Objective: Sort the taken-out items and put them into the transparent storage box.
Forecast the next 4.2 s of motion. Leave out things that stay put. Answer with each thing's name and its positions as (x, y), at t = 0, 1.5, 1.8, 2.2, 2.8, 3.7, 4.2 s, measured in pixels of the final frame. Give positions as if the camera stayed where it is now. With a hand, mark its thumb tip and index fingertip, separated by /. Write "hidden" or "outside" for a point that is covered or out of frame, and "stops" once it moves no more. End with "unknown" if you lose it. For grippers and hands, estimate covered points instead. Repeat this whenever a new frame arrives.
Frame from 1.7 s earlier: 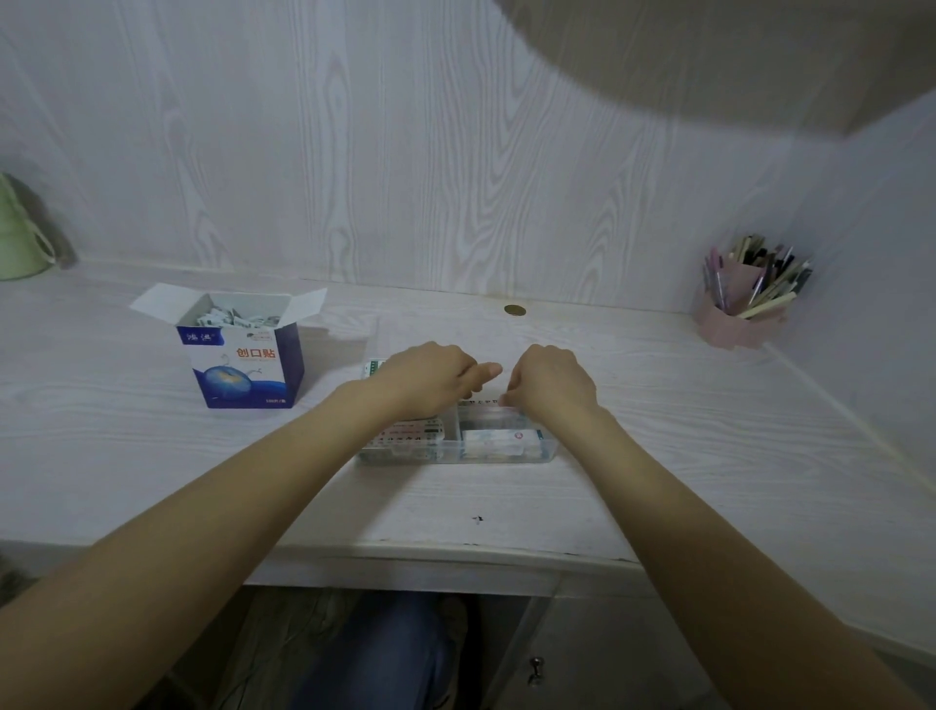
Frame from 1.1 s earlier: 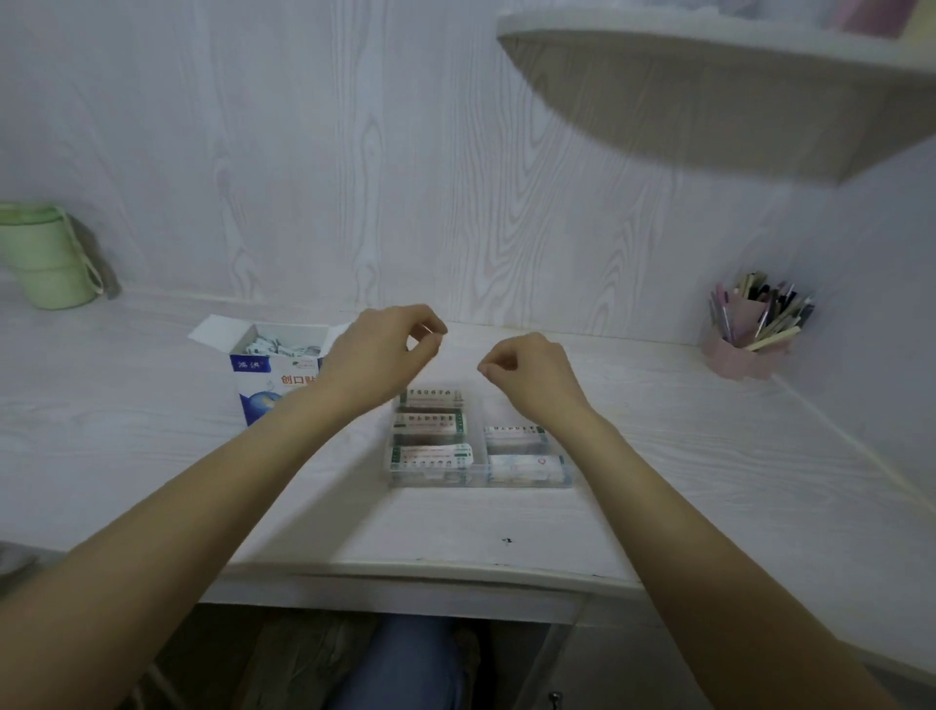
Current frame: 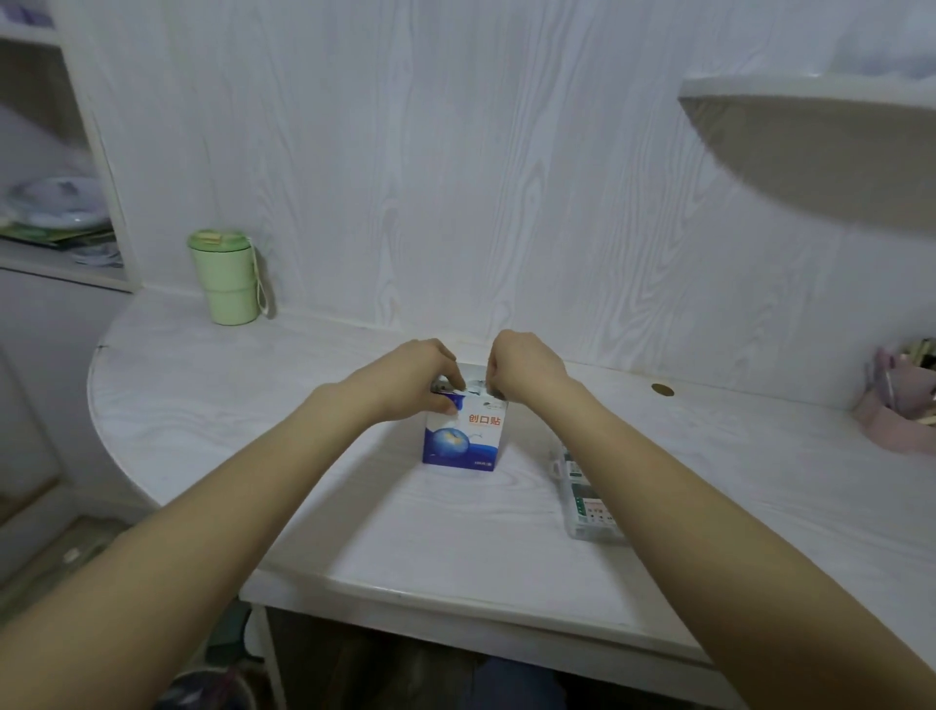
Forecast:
bunch of wrapped bandages: hidden (583, 364) (629, 382) (666, 409) (657, 413) (681, 419) (670, 404)
white and green wrapped bandage: hidden hidden (668, 415) (731, 446) (702, 496) (719, 502) (719, 502)
left hand: (456, 403)/(464, 380) (588, 371)/(604, 377) (640, 393)/(647, 396) (668, 416)/(676, 421) (653, 416)/(666, 421) (693, 434)/(692, 425) (687, 437)/(683, 413)
right hand: (503, 382)/(496, 375) (598, 358)/(607, 348) (661, 410)/(670, 402) (717, 436)/(722, 439) (696, 478)/(695, 479) (694, 433)/(701, 412) (703, 437)/(709, 425)

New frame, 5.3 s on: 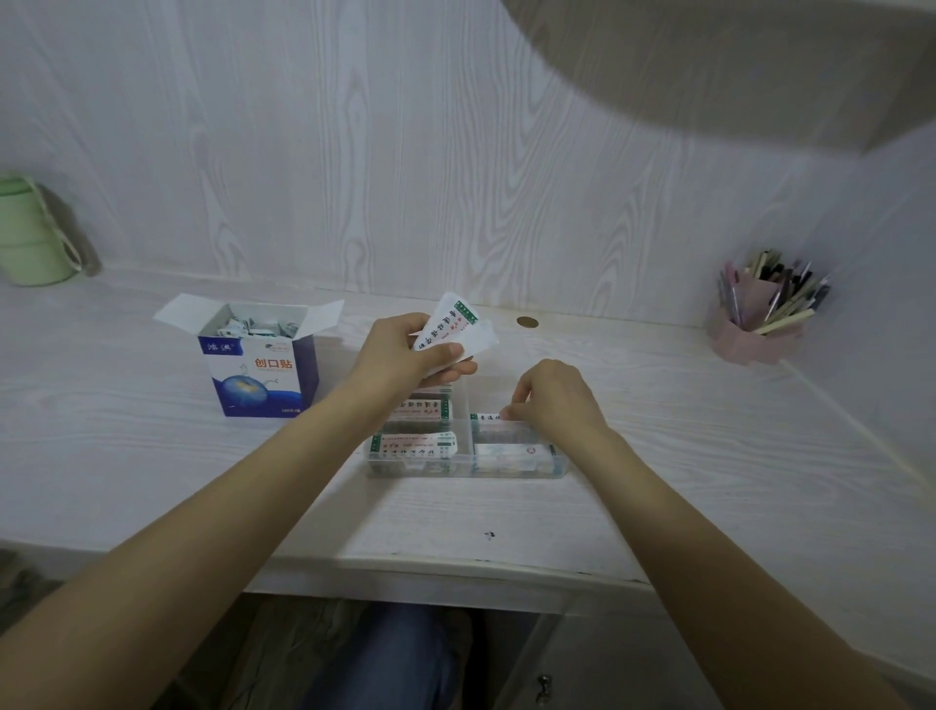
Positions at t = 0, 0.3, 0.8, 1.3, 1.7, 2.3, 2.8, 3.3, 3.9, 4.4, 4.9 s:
bunch of wrapped bandages: (446, 325) (453, 331) (444, 332) (439, 329) (439, 327) (454, 332) (471, 341) (455, 338) (472, 350) (513, 396) (504, 414)
white and green wrapped bandage: (474, 343) (473, 349) (514, 362) (500, 421) (498, 422) (505, 420) (505, 420) hidden hidden hidden hidden
white and green wrapped bandage: hidden hidden hidden hidden hidden hidden (489, 374) (499, 417) (507, 420) (507, 420) hidden
left hand: (461, 347)/(458, 330) (470, 360)/(467, 343) (442, 331)/(450, 332) (437, 328)/(445, 327) (437, 327)/(445, 327) (454, 333)/(461, 335) (461, 341)/(477, 360) (444, 330)/(459, 341) (468, 347)/(473, 336) (478, 369)/(483, 361) (482, 358)/(472, 393)
right hand: (501, 408)/(517, 408) (490, 332)/(481, 342) (542, 340)/(536, 351) (512, 410)/(508, 407) (502, 403)/(533, 384) (512, 390)/(545, 394) (511, 357)/(505, 353) (518, 407)/(523, 407) (496, 328)/(484, 358) (541, 380)/(539, 368) (539, 398)/(535, 398)

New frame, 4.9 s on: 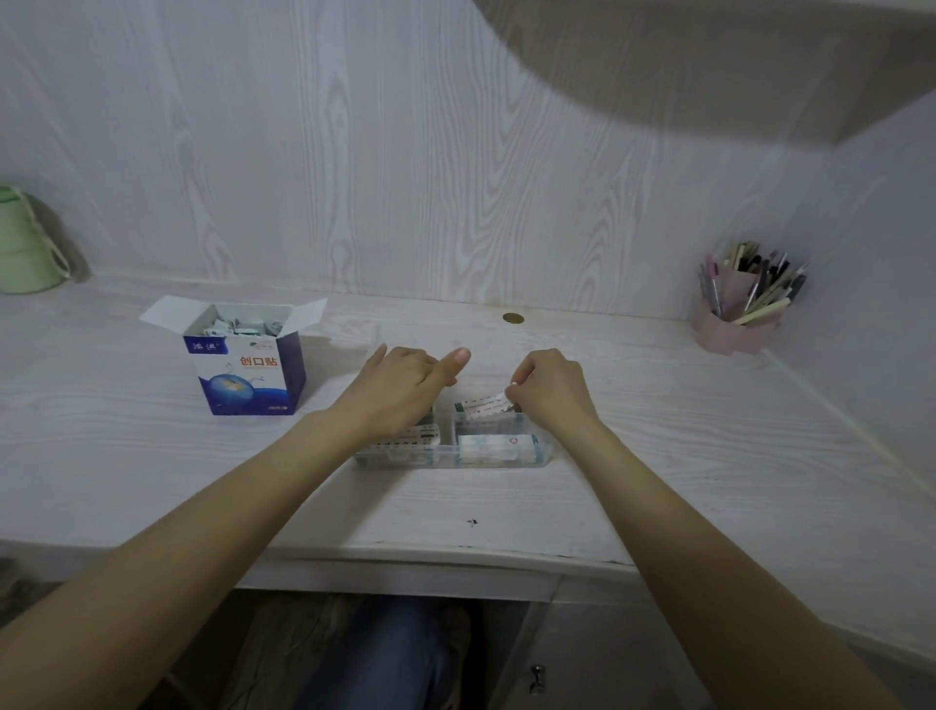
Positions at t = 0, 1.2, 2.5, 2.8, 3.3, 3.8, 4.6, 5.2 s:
small stack of wrapped bandages: hidden hidden (233, 304) (240, 264) (312, 259) (418, 290) (457, 310) (429, 304)
white and green wrapped bandage: hidden hidden hidden hidden hidden (434, 321) (496, 325) (494, 386)
left hand: (460, 351)/(455, 387) (382, 318)/(397, 307) (238, 332)/(246, 301) (254, 291)/(248, 232) (322, 271)/(337, 284) (427, 312)/(437, 322) (465, 323)/(473, 330) (433, 322)/(447, 323)
right hand: (520, 390)/(517, 391) (447, 345)/(433, 346) (273, 284)/(269, 287) (286, 251)/(285, 253) (336, 254)/(338, 248) (458, 308)/(463, 290) (521, 296)/(504, 315) (513, 383)/(510, 375)

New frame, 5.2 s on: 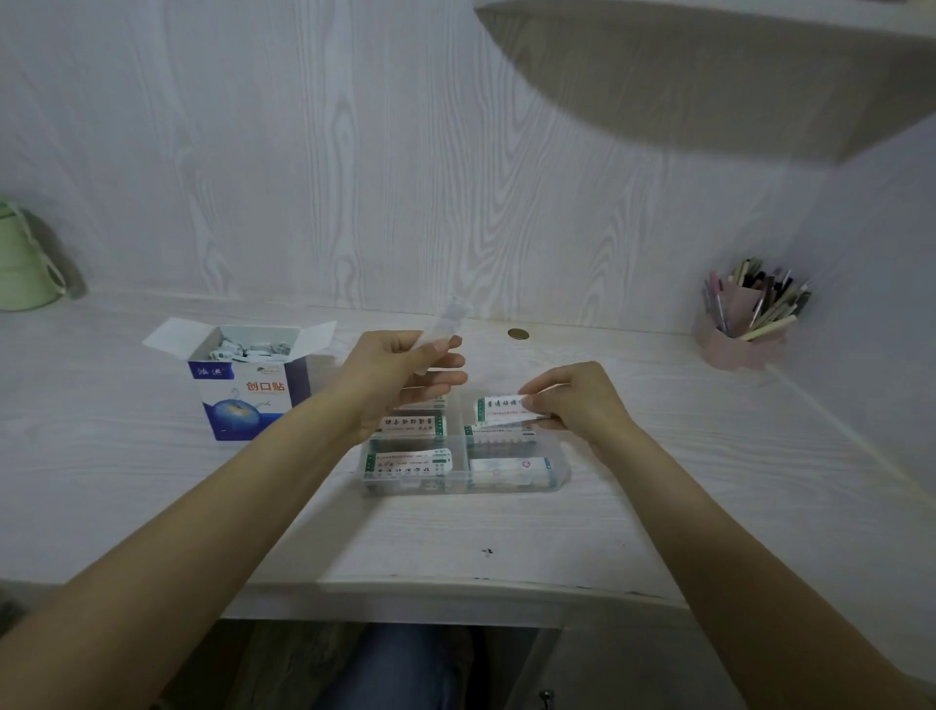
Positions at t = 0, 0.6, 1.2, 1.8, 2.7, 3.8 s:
small stack of wrapped bandages: (443, 328) (459, 347) (498, 383) (503, 419) (502, 432) (489, 433)
white and green wrapped bandage: (507, 410) (501, 431) (501, 431) hidden hidden hidden
left hand: (445, 345)/(459, 345) (459, 364)/(470, 368) (477, 378)/(488, 374) (484, 406)/(483, 407) (479, 421)/(478, 414) (358, 340)/(370, 324)
right hand: (524, 405)/(522, 397) (511, 329)/(496, 365) (520, 386)/(518, 378) (518, 415)/(525, 415) (523, 426)/(524, 423) (448, 352)/(433, 352)

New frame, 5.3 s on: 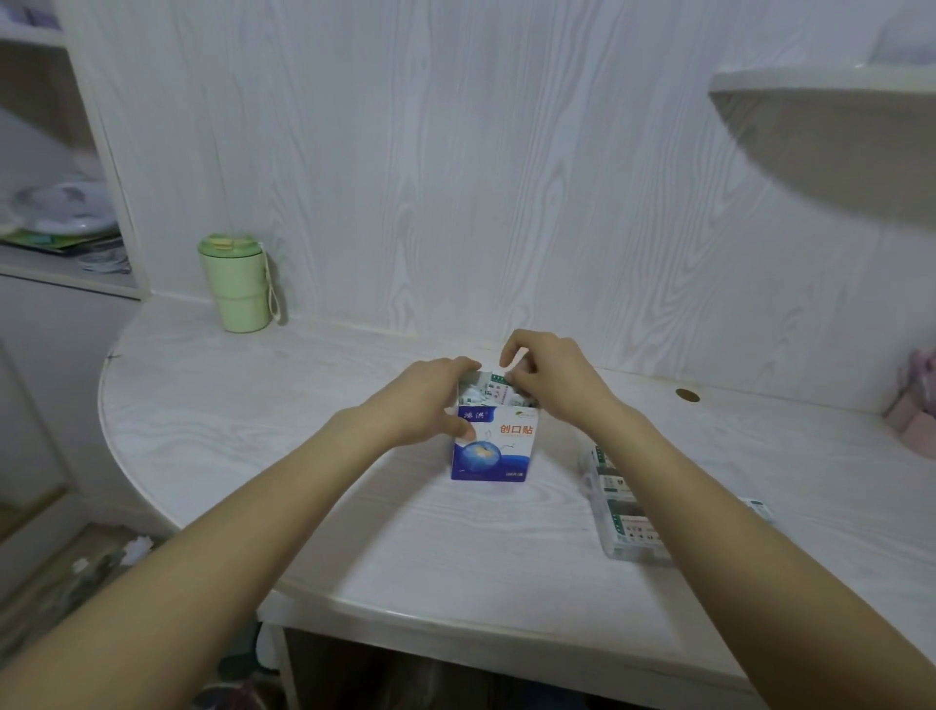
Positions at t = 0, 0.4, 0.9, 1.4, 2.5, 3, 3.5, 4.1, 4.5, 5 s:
small stack of wrapped bandages: (500, 389) (502, 380) (509, 382) (560, 346) (722, 406) (720, 414) (687, 406) (714, 429) (716, 430) (686, 413)
white and green wrapped bandage: hidden hidden hidden hidden (765, 448) (776, 467) (755, 497) (752, 505) stops
left hand: (473, 431)/(476, 361) (474, 427)/(493, 362) (474, 429)/(490, 372) (556, 330)/(555, 324) (744, 438)/(740, 431) (736, 448)/(732, 445) (702, 433)/(699, 435) (738, 463)/(728, 462) (718, 438)/(727, 445) (692, 428)/(699, 432)
right hand: (512, 366)/(506, 364) (522, 354)/(507, 359) (511, 366)/(521, 363) (573, 329)/(587, 328) (759, 437)/(761, 424) (767, 454)/(788, 456) (750, 479)/(752, 483) (756, 420)/(749, 412) (748, 433)/(755, 423) (737, 432)/(741, 435)

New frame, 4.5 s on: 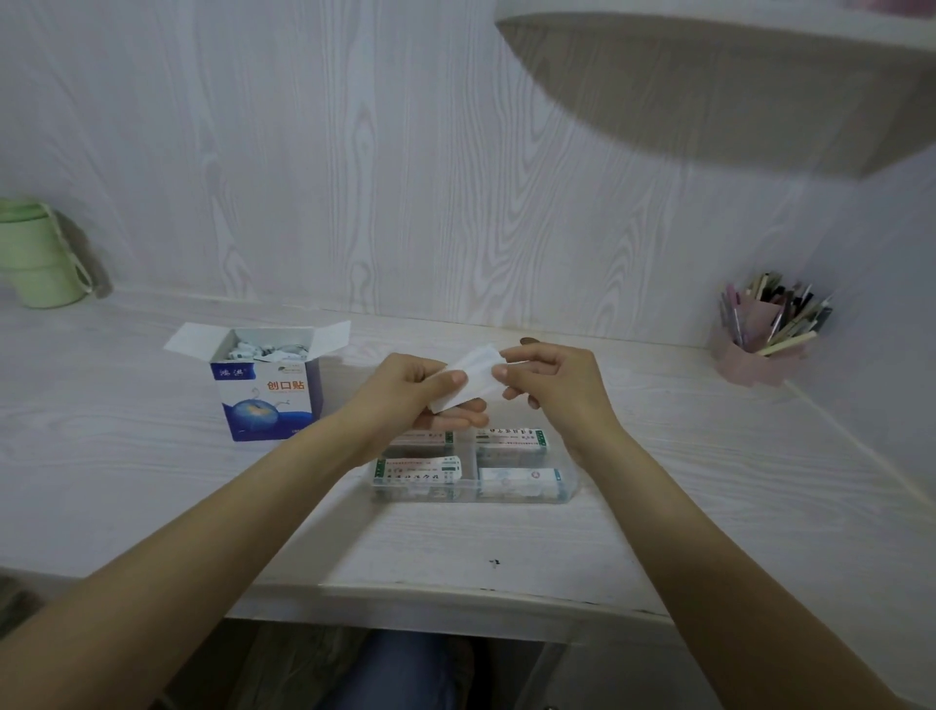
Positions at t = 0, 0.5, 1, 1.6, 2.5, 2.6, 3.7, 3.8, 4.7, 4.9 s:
small stack of wrapped bandages: (465, 369) (430, 353) (386, 393) (386, 396) (361, 385) (355, 382) (360, 380) (367, 388) (418, 468) (417, 471)
white and green wrapped bandage: (474, 384) (455, 382) (430, 408) (420, 418) (416, 457) (412, 461) (403, 472) (405, 472) hidden hidden
left hand: (463, 376)/(480, 383) (432, 368)/(447, 372) (392, 408)/(406, 386) (384, 412)/(398, 398) (363, 402)/(373, 404) (357, 399)/(372, 403) (360, 397)/(381, 409) (361, 400)/(383, 413) (401, 463)/(412, 443) (396, 463)/(403, 446)
right hand: (492, 369)/(499, 359) (479, 368)/(483, 371) (437, 404)/(432, 402) (429, 417)/(432, 409) (434, 447)/(433, 442) (431, 455)/(430, 450) (396, 467)/(394, 464) (398, 447)/(399, 458) (433, 466)/(446, 460) (436, 468)/(463, 450)

